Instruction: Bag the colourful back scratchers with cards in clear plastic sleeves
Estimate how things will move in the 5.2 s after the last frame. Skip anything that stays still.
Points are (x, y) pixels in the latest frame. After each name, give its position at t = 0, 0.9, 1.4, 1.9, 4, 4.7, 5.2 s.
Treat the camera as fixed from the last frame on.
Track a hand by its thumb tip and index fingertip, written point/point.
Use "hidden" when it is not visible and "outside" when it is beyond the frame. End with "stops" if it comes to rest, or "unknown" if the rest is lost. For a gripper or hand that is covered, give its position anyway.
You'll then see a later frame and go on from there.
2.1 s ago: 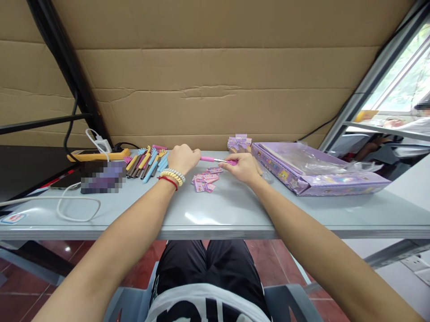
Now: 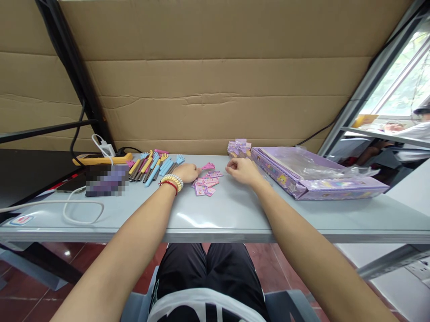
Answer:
pink back scratcher: (199, 170) (198, 170) (199, 170) (199, 170) (213, 133) (217, 138) (222, 135)
clear plastic sleeve: hidden hidden (316, 164) (305, 157) (213, 162) (202, 155) (204, 154)

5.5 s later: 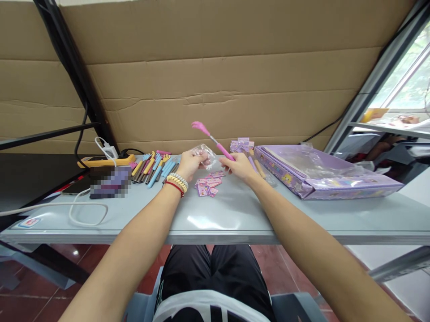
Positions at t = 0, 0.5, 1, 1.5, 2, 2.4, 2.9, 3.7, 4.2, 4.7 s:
pink back scratcher: (215, 141) (217, 154) (218, 154) (208, 153) (206, 150) (200, 150) (201, 150) (191, 147) (190, 147) (195, 149)
clear plastic sleeve: (204, 156) (178, 144) (186, 144) (191, 146) (189, 138) (186, 146) (195, 146) (185, 146) (184, 142) (190, 145)
left hand: (210, 155)/(207, 156) (186, 143)/(184, 145) (196, 143)/(195, 146) (213, 152)/(208, 154) (222, 159)/(219, 159) (196, 141)/(193, 148) (203, 143)/(203, 148) (196, 138)/(194, 147) (200, 138)/(196, 146) (201, 141)/(200, 149)
right hand: (218, 160)/(229, 166) (226, 157)/(246, 166) (226, 156)/(244, 165) (218, 154)/(222, 157) (217, 156)/(220, 161) (225, 161)/(221, 153) (219, 164)/(219, 154) (217, 160)/(220, 147) (220, 153)/(227, 147) (214, 169)/(217, 162)

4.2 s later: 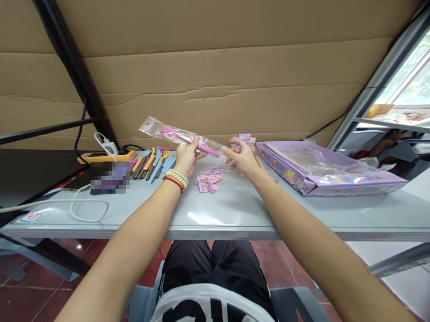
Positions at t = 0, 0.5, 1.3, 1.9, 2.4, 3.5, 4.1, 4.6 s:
pink back scratcher: (191, 142) (195, 145) (199, 140) (201, 137) (193, 140) (196, 142) (207, 138) (207, 144)
clear plastic sleeve: (184, 138) (190, 141) (196, 137) (198, 132) (190, 136) (194, 139) (205, 131) (206, 140)
left hand: (201, 134)/(197, 141) (201, 136)/(200, 144) (208, 143)/(206, 146) (215, 151)/(211, 149) (207, 150)/(204, 149) (208, 153)/(205, 153) (217, 157)/(214, 153) (218, 168)/(216, 159)
right hand: (221, 149)/(228, 143) (214, 164)/(218, 158) (212, 167)/(216, 170) (215, 164)/(215, 162) (217, 165)/(216, 165) (212, 174)/(210, 169) (212, 165)/(215, 167) (215, 166)/(219, 161)

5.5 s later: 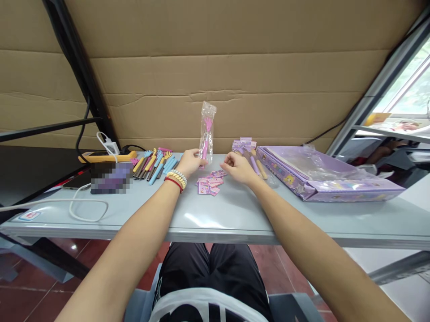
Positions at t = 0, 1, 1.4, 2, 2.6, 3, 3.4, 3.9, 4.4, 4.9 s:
pink back scratcher: (206, 140) (208, 142) (211, 145) (211, 144) (212, 144) (218, 149) (225, 155) (227, 156) (216, 149) (212, 146)
clear plastic sleeve: (207, 134) (210, 138) (215, 140) (214, 139) (215, 139) (224, 144) (231, 152) (233, 153) (225, 148) (219, 146)
small pink printed card: hidden (220, 173) (216, 175) (228, 166) (225, 159) (242, 149) (259, 146) (267, 144) (265, 145) (256, 149)
left hand: (209, 163)/(208, 155) (199, 161)/(201, 155) (199, 162)/(202, 156) (204, 161)/(206, 157) (204, 162)/(206, 156) (202, 163)/(208, 157) (204, 166)/(213, 162) (204, 165)/(212, 160) (199, 149)/(192, 143) (196, 143)/(188, 140)
right hand: (220, 164)/(225, 165) (216, 177)/(212, 171) (213, 180)/(210, 179) (224, 156)/(235, 168) (226, 161)/(223, 153) (238, 149)/(241, 152) (254, 146)/(257, 150) (268, 143)/(272, 145) (264, 146)/(265, 141) (257, 150)/(261, 150)

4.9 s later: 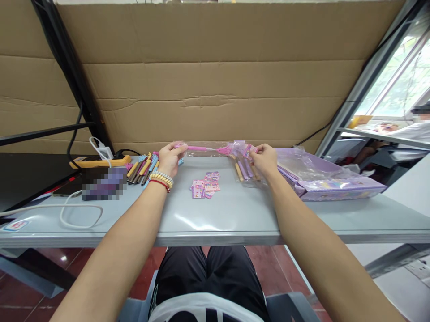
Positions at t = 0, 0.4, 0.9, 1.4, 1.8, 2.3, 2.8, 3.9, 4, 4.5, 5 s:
pink back scratcher: (206, 149) (205, 150) (204, 149) (204, 150) (203, 150) (203, 150) (203, 150) (220, 159) (222, 162) (219, 154) (211, 144)
clear plastic sleeve: (212, 149) (210, 150) (209, 149) (210, 150) (210, 150) (210, 150) (209, 150) (225, 157) (226, 160) (223, 149) (211, 136)
small pink printed card: (249, 151) (245, 153) (241, 154) (240, 155) (237, 155) (237, 155) (238, 155) (254, 147) (255, 146) (243, 130) (210, 102)
left hand: (190, 147)/(182, 144) (190, 146)/(182, 143) (189, 146)/(181, 145) (187, 145)/(179, 144) (188, 145)/(179, 145) (186, 145)/(179, 144) (187, 146)/(180, 145) (203, 166)/(195, 162) (206, 173)/(201, 168) (207, 174)/(204, 173) (218, 166)/(216, 166)
right hand: (250, 153)/(253, 152) (248, 156)/(247, 155) (240, 155)/(248, 154) (240, 157)/(240, 154) (240, 158)/(242, 155) (237, 155)/(239, 153) (241, 156)/(243, 156) (250, 150)/(251, 147) (251, 148)/(253, 145) (257, 135)/(258, 144) (209, 172)/(210, 168)

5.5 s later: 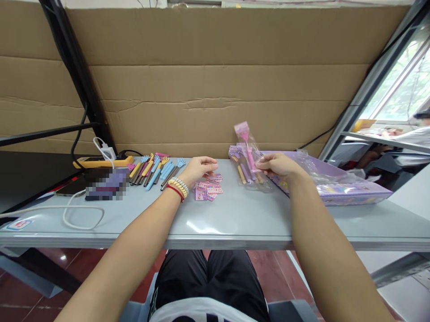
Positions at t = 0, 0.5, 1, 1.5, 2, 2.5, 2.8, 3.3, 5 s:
pink back scratcher: (250, 157) (254, 165) stops
clear plastic sleeve: (249, 153) (254, 163) stops
small pink printed card: (242, 129) (249, 145) stops
left hand: (222, 167)/(216, 164) (221, 171)/(217, 169) (220, 173)/(218, 172) (209, 168)/(209, 169) (204, 177)/(205, 178) (206, 179)/(206, 180) (207, 180)/(206, 180) (187, 168)/(183, 165) unknown
right hand: (250, 168)/(258, 167) (262, 179)/(265, 173) unknown

